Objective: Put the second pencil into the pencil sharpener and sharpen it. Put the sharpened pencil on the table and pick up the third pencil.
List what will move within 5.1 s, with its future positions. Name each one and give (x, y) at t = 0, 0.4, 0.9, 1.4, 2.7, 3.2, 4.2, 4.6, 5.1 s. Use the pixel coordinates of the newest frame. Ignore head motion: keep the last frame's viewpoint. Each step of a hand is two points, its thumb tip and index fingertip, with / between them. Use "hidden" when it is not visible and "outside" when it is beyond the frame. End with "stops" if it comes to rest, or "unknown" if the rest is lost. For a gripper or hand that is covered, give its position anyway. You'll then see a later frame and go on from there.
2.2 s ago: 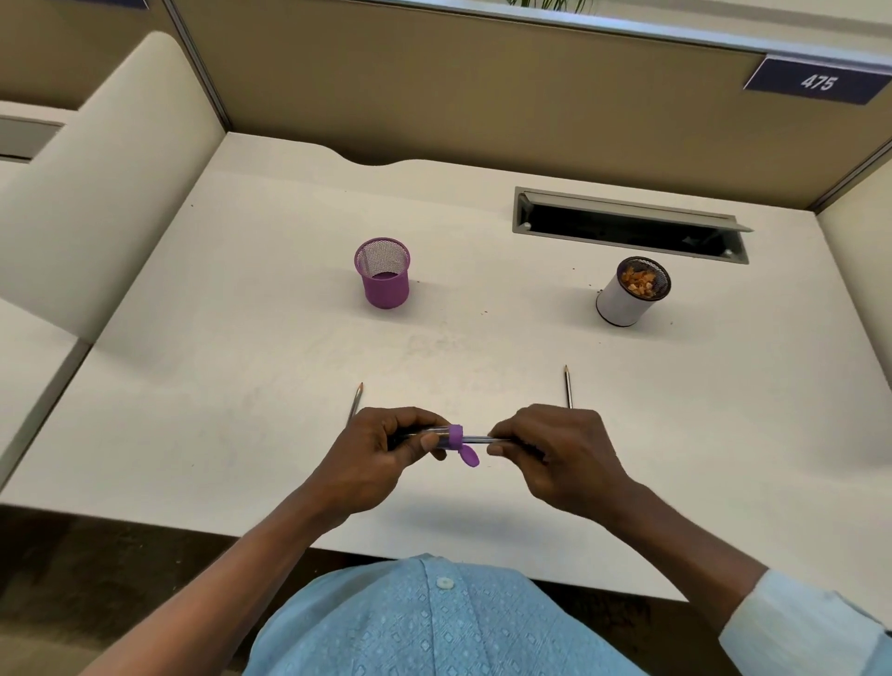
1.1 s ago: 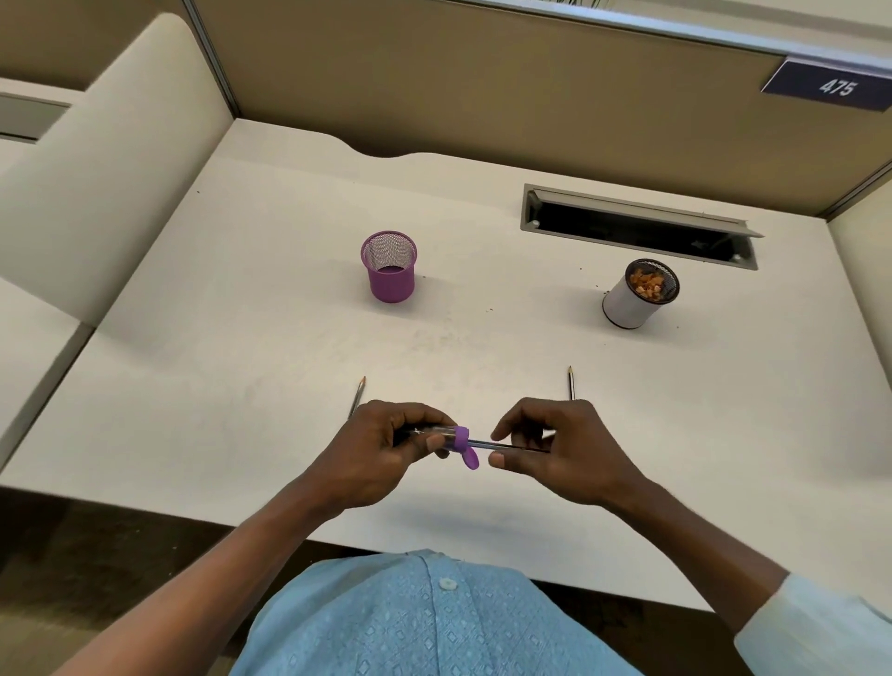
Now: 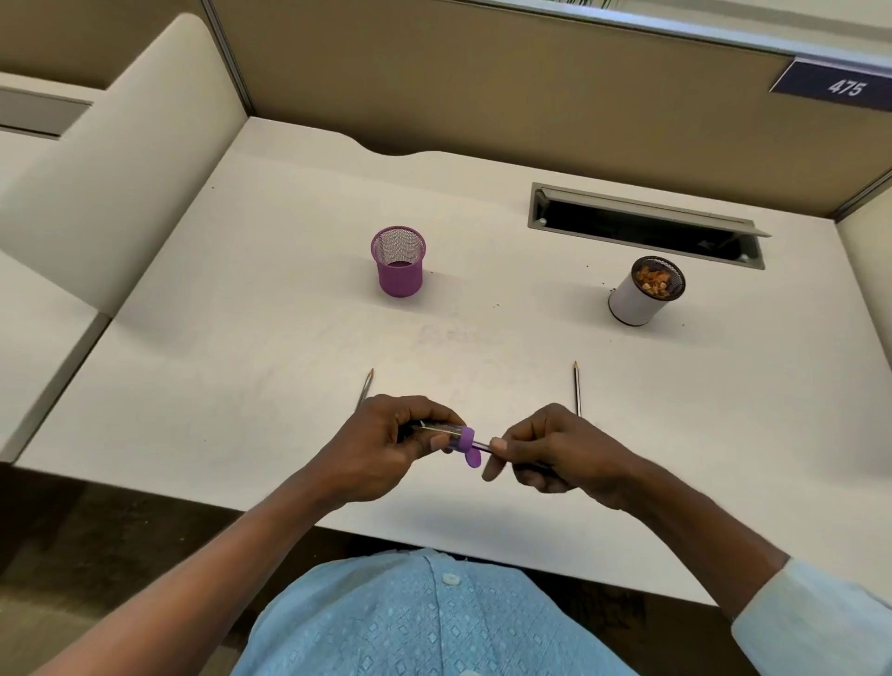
striped pencil: (507, 454) (508, 437) (503, 457) (509, 447) (564, 437) (611, 405) (590, 398) stops
purple sharpener cap with flip lid: (466, 440) (468, 428) (467, 445) (475, 433) (433, 417) (439, 444) (443, 450) (423, 448) (355, 424)
clear sharpener container: (440, 432) (443, 424) (442, 437) (450, 428) (408, 422) (414, 450) (419, 458) (398, 457) (331, 439)
left hand: (444, 435)/(460, 427) (447, 424)/(461, 417) (445, 437)/(459, 429) (448, 428)/(466, 418) (415, 424)/(427, 410) (421, 448)/(433, 439) (423, 455)/(438, 444) (404, 455)/(418, 444) (338, 440)/(345, 421)
right hand: (491, 444)/(490, 471) (500, 433)/(509, 438) (492, 454)/(496, 461) (497, 431)/(506, 458) (548, 415)/(536, 442) (615, 384)/(611, 384) (585, 380)/(590, 383) (573, 386)/(572, 388) (361, 406)/(397, 403)

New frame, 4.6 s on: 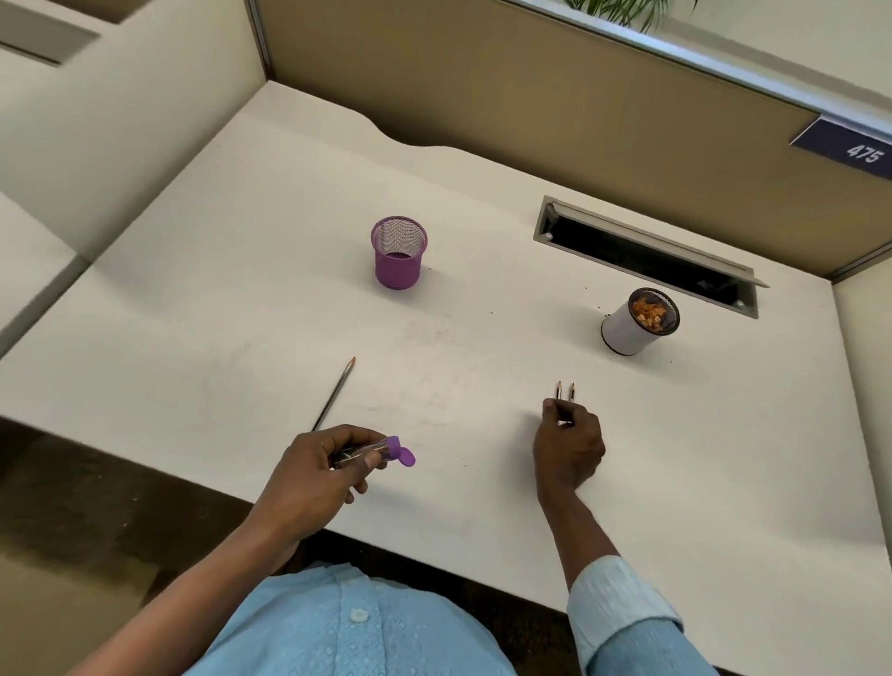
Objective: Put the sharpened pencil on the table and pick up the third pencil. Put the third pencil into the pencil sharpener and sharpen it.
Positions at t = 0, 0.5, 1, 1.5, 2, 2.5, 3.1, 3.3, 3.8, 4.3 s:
striped pencil: (333, 396) (333, 396) (354, 387) (434, 405) (506, 421) (511, 427) (491, 441) (485, 430) stops
purple sharpener cap with flip lid: (392, 447) (325, 413) (330, 410) (384, 404) (440, 406) (453, 418) (443, 424) (435, 416) (435, 410) (441, 410)
clear sharpener container: (365, 453) (298, 425) (303, 420) (360, 410) (414, 409) (427, 414) (420, 415) (411, 408) (412, 402) (418, 399)
left hand: (371, 451)/(387, 442) (306, 427)/(316, 408) (310, 420)/(321, 402) (364, 412)/(380, 398) (417, 412)/(436, 401) (428, 417)/(449, 410) (418, 418)/(439, 413) (416, 404)/(430, 407) (418, 403)/(433, 401) (422, 403)/(439, 401)
right hand: (553, 406)/(552, 408) (336, 394)/(374, 396) (356, 395)/(365, 406) (438, 409)/(438, 412) (500, 434)/(507, 427) (512, 434)/(513, 422) (488, 431)/(485, 459) (481, 438)/(489, 436) (471, 425)/(477, 430) (477, 429)/(473, 444)

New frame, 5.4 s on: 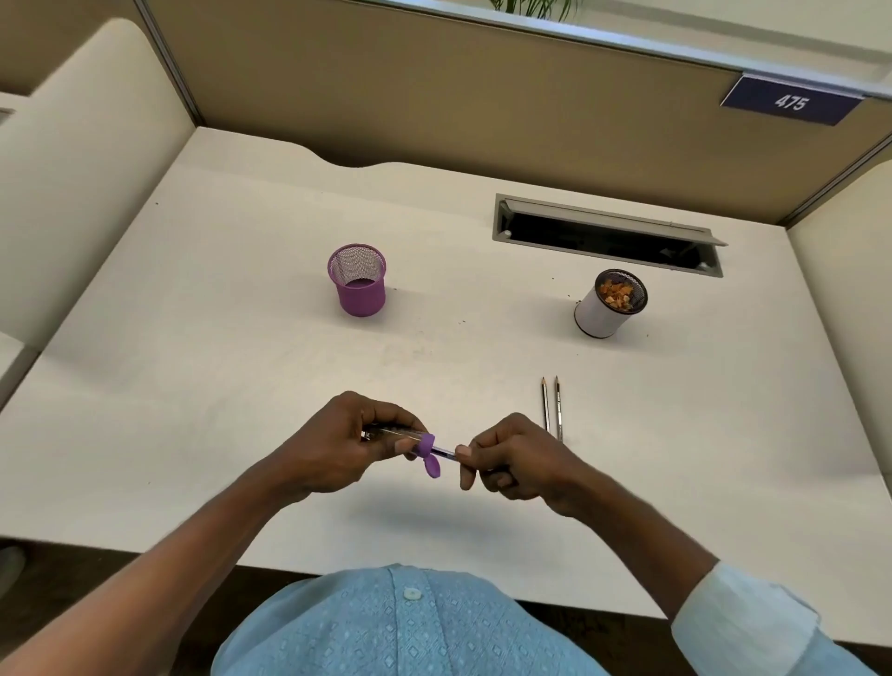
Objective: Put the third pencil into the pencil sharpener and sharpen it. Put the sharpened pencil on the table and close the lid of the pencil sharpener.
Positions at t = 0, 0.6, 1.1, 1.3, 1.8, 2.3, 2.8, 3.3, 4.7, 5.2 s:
striped pencil: (464, 460) (465, 447) (461, 441) (459, 451) (471, 449) (473, 469) (478, 457) (495, 480) (584, 405) (578, 411)
purple sharpener cap with flip lid: (424, 445) (428, 437) (417, 435) (419, 441) (429, 442) (433, 456) (440, 444) (447, 458) (426, 442) (431, 446)
clear sharpener container: (400, 438) (402, 432) (392, 431) (393, 436) (403, 440) (407, 450) (415, 440) (423, 451) (401, 452) (406, 456)
left hand: (404, 434)/(418, 436) (412, 433)/(425, 434) (401, 429)/(412, 429) (402, 439)/(415, 436) (414, 435)/(425, 436) (411, 456)/(427, 444) (419, 444)/(436, 432) (418, 461)/(440, 438) (411, 455)/(419, 436) (415, 460)/(424, 442)
right hand: (460, 441)/(467, 472) (461, 435)/(467, 457) (456, 437)/(474, 441) (453, 438)/(460, 454) (467, 447)/(477, 448) (458, 481)/(465, 462) (471, 439)/(482, 473) (474, 464)/(488, 495) (584, 395)/(580, 400) (571, 405)/(576, 409)

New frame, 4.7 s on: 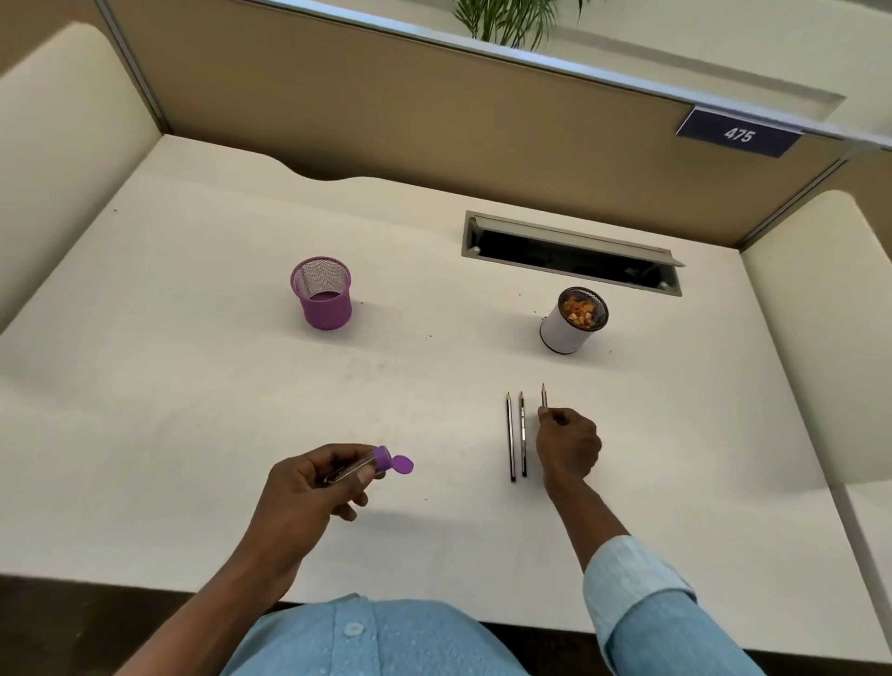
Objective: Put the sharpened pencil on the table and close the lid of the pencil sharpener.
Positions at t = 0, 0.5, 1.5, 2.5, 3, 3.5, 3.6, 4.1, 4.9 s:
striped pencil: (546, 421) (541, 427) (540, 439) stops
purple sharpener cap with flip lid: (382, 459) (387, 463) (407, 439) (409, 456) (396, 426) (401, 417) (403, 418) (401, 428) (390, 435)
clear sharpener container: (355, 470) (361, 473) (380, 453) (387, 474) (391, 467) (406, 449) (407, 450) (405, 456) (401, 457)
left hand: (366, 472)/(374, 453) (370, 478)/(380, 459) (396, 463)/(399, 433) (407, 479)/(402, 454) (392, 447)/(404, 427) (397, 438)/(424, 429) (390, 432)/(421, 426) (388, 416)/(418, 431) (379, 427)/(411, 435)
right hand: (546, 410)/(544, 415) (534, 420)/(539, 425) (446, 428)/(440, 428) (413, 471)/(419, 456) (417, 460)/(430, 428) (403, 465)/(416, 449) (411, 464)/(407, 451) (405, 470)/(386, 469) (407, 468)/(385, 468)

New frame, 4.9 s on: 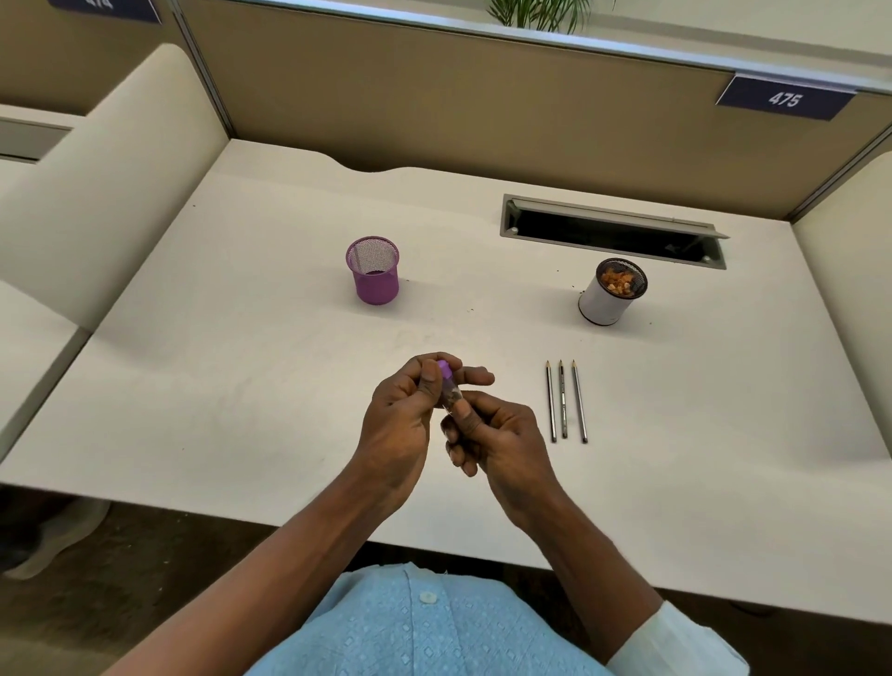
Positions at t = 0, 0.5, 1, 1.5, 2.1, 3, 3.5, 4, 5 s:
purple sharpener cap with flip lid: (443, 369) (440, 367) (439, 359) (436, 349) (442, 341) (434, 342) (435, 349) (435, 364) (429, 367)
clear sharpener container: (452, 394) (451, 392) (452, 384) (447, 374) (455, 368) (445, 370) (446, 378) (443, 394) (444, 394)
left hand: (434, 360)/(461, 372) (438, 360)/(462, 369) (444, 354)/(460, 361) (435, 342)/(454, 344) (440, 332)/(460, 334) (424, 335)/(443, 335) (446, 347)/(450, 338) (462, 369)/(446, 352) (434, 347)/(439, 353)
right hand: (457, 403)/(437, 405) (454, 399)/(433, 408) (455, 393)/(439, 390) (450, 387)/(448, 369) (456, 376)/(470, 348) (446, 384)/(455, 362) (447, 389)/(443, 375) (440, 403)/(447, 382) (443, 411)/(452, 389)

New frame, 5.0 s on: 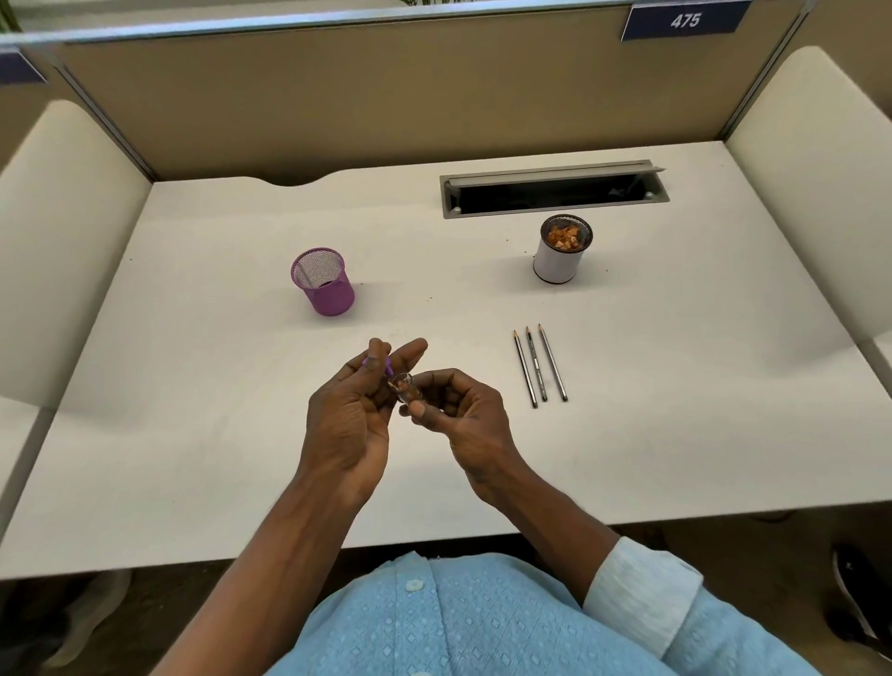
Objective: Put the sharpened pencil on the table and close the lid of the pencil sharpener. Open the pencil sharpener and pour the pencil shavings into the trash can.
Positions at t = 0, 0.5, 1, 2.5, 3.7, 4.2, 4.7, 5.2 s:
purple sharpener cap with flip lid: (382, 367) (364, 369) (394, 376) (445, 350) stops
clear sharpener container: (406, 389) (428, 386) (462, 372) (505, 326) (589, 228) (583, 222) (585, 219) (590, 211)
left hand: (380, 346)/(389, 350) (379, 362)/(379, 359) (413, 387)/(396, 372) (455, 382)/(424, 339) (430, 385)/(396, 347) stops
right hand: (408, 406)/(413, 382) (430, 406)/(433, 385) (464, 390)/(468, 375) (504, 345)/(510, 330) (594, 234)/(591, 209) (596, 226)/(584, 202) (592, 224)/(584, 197) (591, 222)/(590, 184)

